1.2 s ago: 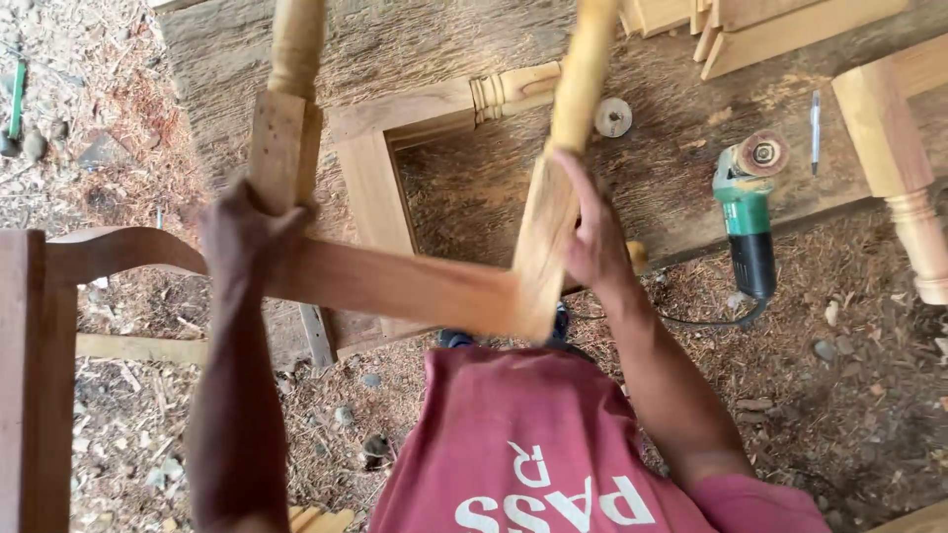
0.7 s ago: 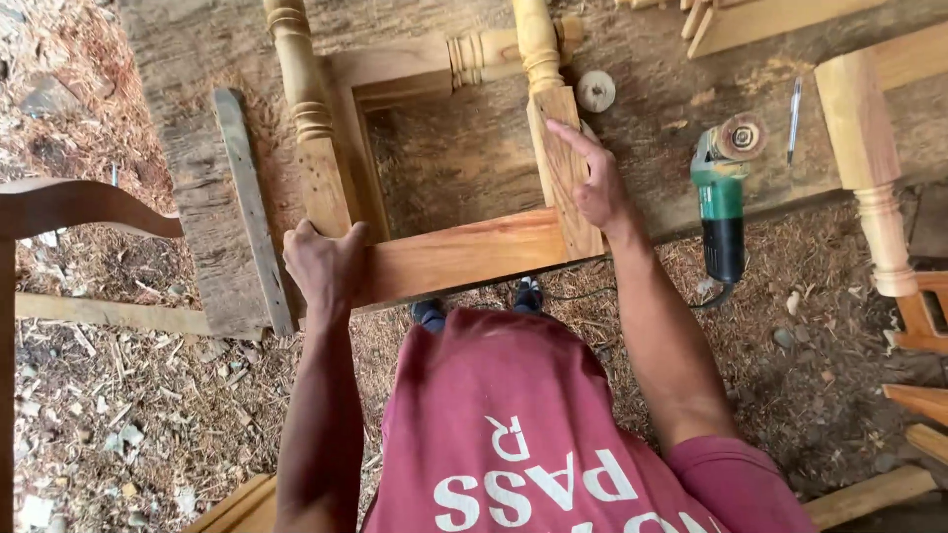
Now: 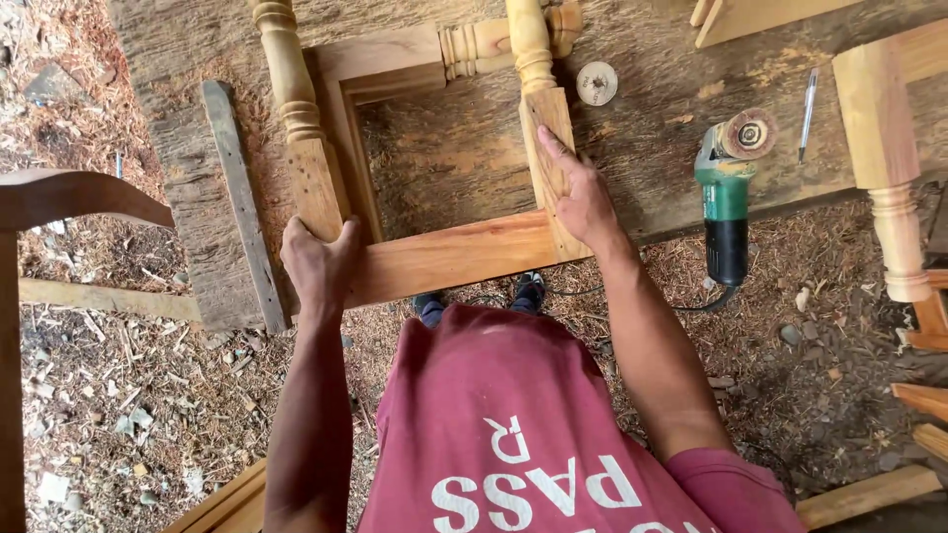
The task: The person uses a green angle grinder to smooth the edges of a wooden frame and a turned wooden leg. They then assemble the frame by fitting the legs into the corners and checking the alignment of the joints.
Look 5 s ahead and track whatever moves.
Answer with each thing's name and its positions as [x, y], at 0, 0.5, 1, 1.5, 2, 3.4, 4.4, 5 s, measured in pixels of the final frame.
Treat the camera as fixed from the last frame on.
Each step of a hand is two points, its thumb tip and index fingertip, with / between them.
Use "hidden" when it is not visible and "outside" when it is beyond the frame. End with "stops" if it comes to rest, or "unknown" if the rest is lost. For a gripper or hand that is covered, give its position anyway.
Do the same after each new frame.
wooden frame with two turned legs and reddish rail: [452, 256] [449, 215] [449, 217] [442, 219] [447, 221] [313, 157] [339, 174] [418, 293]
pair of stacked wooden frames with turned legs: [350, 155] [350, 155] [350, 155] [350, 155] [350, 155] [358, 174] [378, 177] [428, 253]
left hand: [355, 221]/[315, 227] [348, 173]/[310, 179] [348, 174]/[308, 175] [347, 179]/[310, 180] [351, 180]/[309, 181] outside/[366, 11] outside/[378, 32] [290, 219]/[297, 217]
right hand: [570, 203]/[544, 130] [574, 163]/[548, 93] [568, 166]/[551, 95] [569, 167]/[547, 99] [569, 174]/[563, 89] [450, 302]/[443, 287] [494, 288]/[488, 271] [593, 239]/[574, 228]

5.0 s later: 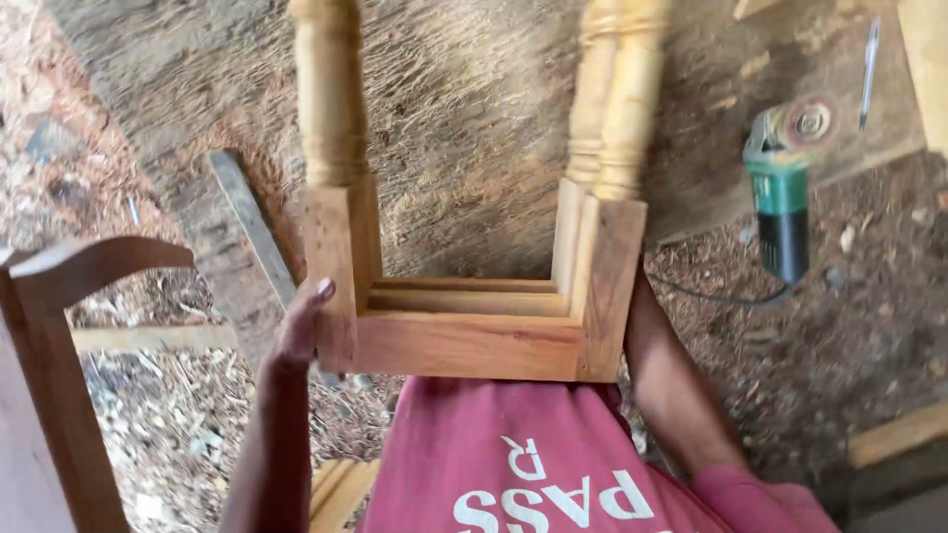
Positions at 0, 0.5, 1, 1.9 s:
wooden frame with two turned legs and reddish rail: [467, 345] [471, 327] [482, 331] [482, 331]
left hand: [326, 289]/[331, 281] [346, 293]/[346, 296] [355, 296]/[365, 307] [358, 313]/[321, 313]
right hand: [640, 264]/[618, 252] [580, 152]/[550, 146] [608, 202]/[578, 171] [788, 237]/[787, 210]

